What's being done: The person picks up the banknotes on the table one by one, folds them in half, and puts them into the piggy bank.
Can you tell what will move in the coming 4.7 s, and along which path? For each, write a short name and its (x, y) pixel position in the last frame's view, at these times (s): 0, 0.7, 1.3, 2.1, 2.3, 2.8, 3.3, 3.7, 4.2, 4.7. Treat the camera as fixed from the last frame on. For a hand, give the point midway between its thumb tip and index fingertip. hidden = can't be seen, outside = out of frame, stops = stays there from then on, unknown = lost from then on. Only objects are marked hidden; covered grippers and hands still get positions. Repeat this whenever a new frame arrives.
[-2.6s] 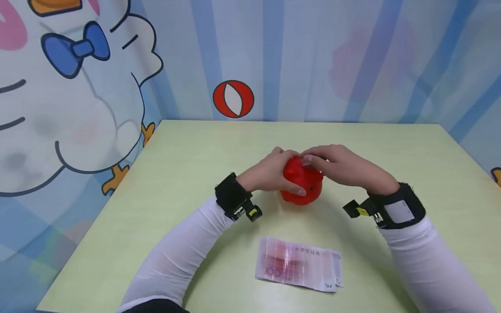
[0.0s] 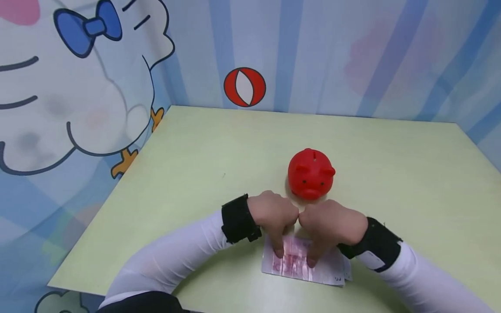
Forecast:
pink 100 banknote: (302, 261) (308, 219) (312, 159) (303, 147) (308, 153) (310, 151) (311, 157) (314, 161) (306, 149) (310, 159)
left hand: (279, 238) (282, 200) (300, 154) (295, 143) (300, 146) (300, 147) (299, 146) (303, 155) (298, 147) (303, 150)
right hand: (306, 244) (315, 209) (316, 151) (318, 146) (324, 142) (323, 142) (315, 153) (324, 147) (313, 152) (307, 161)

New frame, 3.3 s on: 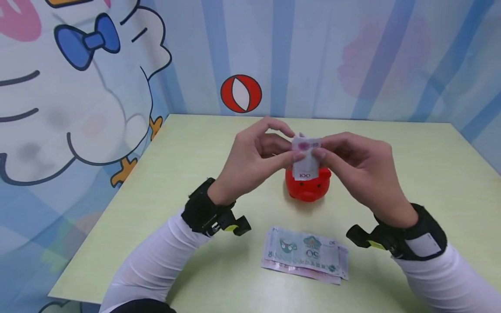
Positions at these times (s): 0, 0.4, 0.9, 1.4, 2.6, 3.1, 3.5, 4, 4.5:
pink 100 banknote: (305, 158) (308, 162) (299, 151) (304, 161) (305, 148) (308, 155) (309, 158) stops
left hand: (293, 148) (297, 157) (292, 149) (297, 151) (297, 155) (300, 160) (301, 164) stops
right hand: (309, 154) (317, 148) (307, 153) (301, 162) (302, 165) (309, 159) (311, 157) (313, 156) (313, 153)

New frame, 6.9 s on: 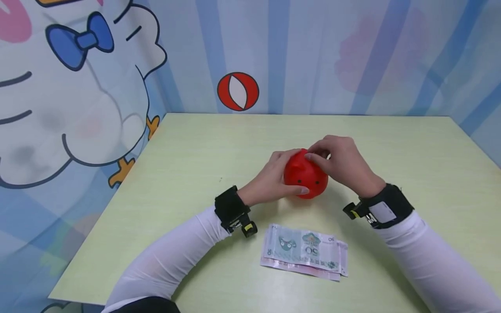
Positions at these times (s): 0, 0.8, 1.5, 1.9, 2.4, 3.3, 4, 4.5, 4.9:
green 50 banknote: (303, 248) (303, 248) (304, 246) (304, 247) (311, 196) (296, 124) (316, 128) (315, 133) (313, 128)
left hand: (298, 170) (298, 169) (288, 234) (284, 233) (289, 185) (295, 113) (300, 108) (301, 121) (296, 115)
right hand: (303, 156) (307, 166) (303, 235) (306, 237) (317, 185) (320, 123) (321, 128) (335, 123) (332, 128)

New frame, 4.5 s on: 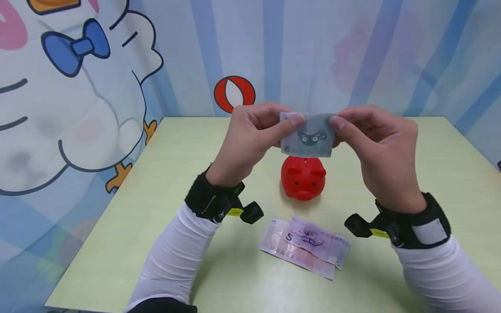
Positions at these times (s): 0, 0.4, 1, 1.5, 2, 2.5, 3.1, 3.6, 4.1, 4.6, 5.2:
green 50 banknote: (308, 135) (306, 129) (306, 120) (304, 123) (315, 140) (318, 142) (319, 147) (312, 141) (311, 131) (307, 123) (317, 142)
left hand: (295, 123) (290, 117) (284, 113) (292, 118) (308, 134) (311, 134) (312, 137) (306, 130) (301, 126) (298, 122) (308, 137)
right hand: (329, 124) (326, 129) (325, 130) (315, 126) (318, 129) (324, 129) (322, 131) (318, 137) stops

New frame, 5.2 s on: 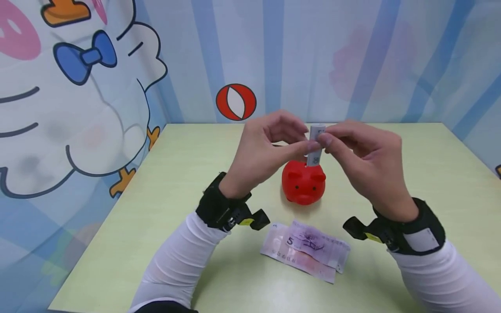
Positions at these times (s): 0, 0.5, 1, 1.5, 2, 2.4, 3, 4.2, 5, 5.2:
green 50 banknote: (315, 146) (316, 151) (313, 148) (308, 137) (306, 134) (313, 144) (317, 154) (306, 161) hidden hidden
left hand: (307, 141) (311, 149) (308, 146) (302, 136) (300, 132) (305, 143) (299, 171) (301, 174) (299, 172) (294, 169)
right hand: (315, 141) (319, 139) (313, 143) (308, 147) (306, 149) (304, 142) (307, 153) (300, 159) (306, 178) (305, 183)

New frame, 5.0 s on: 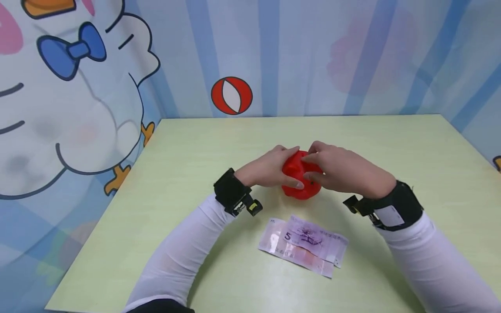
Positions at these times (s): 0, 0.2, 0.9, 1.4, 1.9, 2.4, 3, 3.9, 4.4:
purple 5 banknote: (316, 241) (316, 241) (314, 242) (306, 141) (303, 144) (307, 154) (310, 159) (305, 139) (307, 138)
left hand: (296, 167) (291, 164) (290, 169) (309, 145) (299, 142) (294, 143) (302, 148) (290, 132) (294, 133)
right hand: (303, 173) (303, 178) (305, 225) (316, 128) (317, 131) (313, 141) (311, 146) (308, 144) (306, 144)

